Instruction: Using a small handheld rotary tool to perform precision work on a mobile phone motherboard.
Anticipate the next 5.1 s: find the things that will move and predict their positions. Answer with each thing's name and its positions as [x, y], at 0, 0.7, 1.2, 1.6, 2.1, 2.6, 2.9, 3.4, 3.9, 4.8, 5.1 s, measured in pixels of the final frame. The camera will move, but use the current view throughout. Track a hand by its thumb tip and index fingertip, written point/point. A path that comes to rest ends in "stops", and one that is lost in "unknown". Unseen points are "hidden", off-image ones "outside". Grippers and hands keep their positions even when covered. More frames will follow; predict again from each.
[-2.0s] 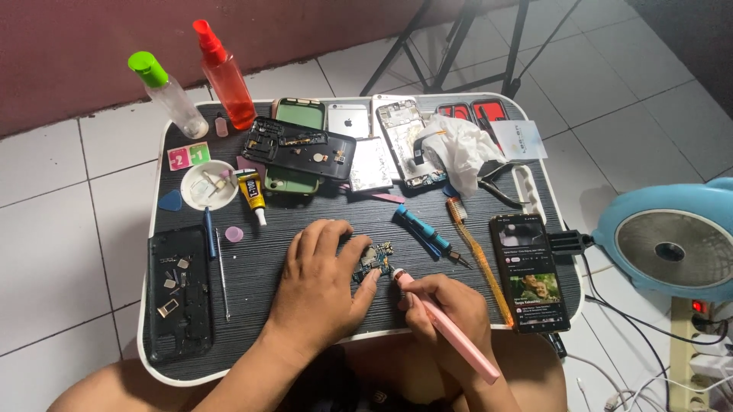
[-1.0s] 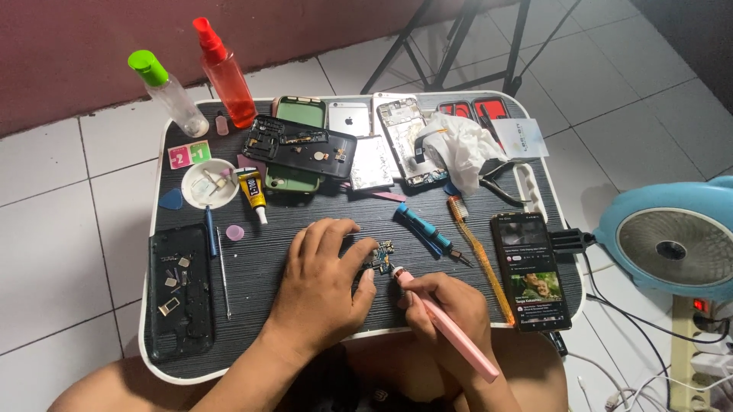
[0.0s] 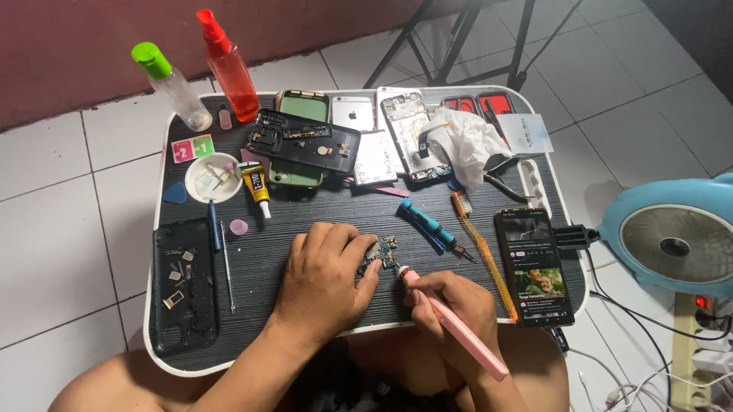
right hand: [417, 297]/[413, 288] [417, 297]/[412, 288] [418, 296]/[413, 289] [421, 299]/[423, 294] [422, 297]/[419, 285] [418, 300]/[415, 286] [417, 298]/[414, 282] [417, 302]/[412, 282] [416, 301]/[411, 283] [413, 298]/[406, 275] [413, 296]/[404, 274]

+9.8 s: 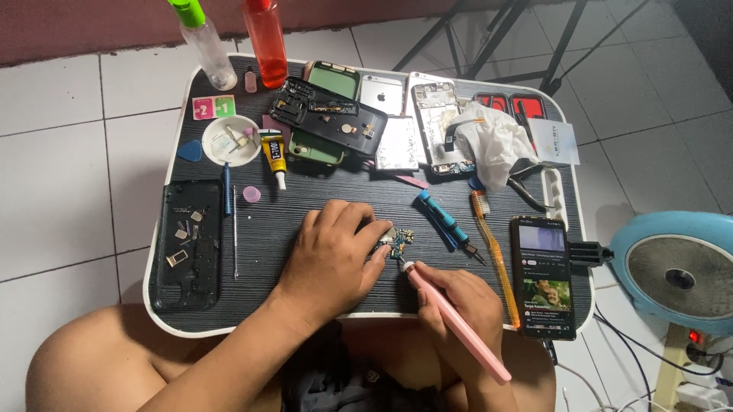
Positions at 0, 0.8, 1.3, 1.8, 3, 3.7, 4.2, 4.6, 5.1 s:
pink rotary tool: [456, 323] [437, 328] [431, 328] [437, 325] [441, 322] [439, 321] [438, 320] [438, 311] [439, 312]
right hand: [422, 292]/[414, 271] [411, 291]/[427, 286] [407, 293]/[417, 288] [411, 291]/[424, 287] [412, 289]/[426, 283] [415, 289]/[427, 285] [416, 290]/[428, 286] [418, 285]/[428, 278] [420, 287]/[419, 263]

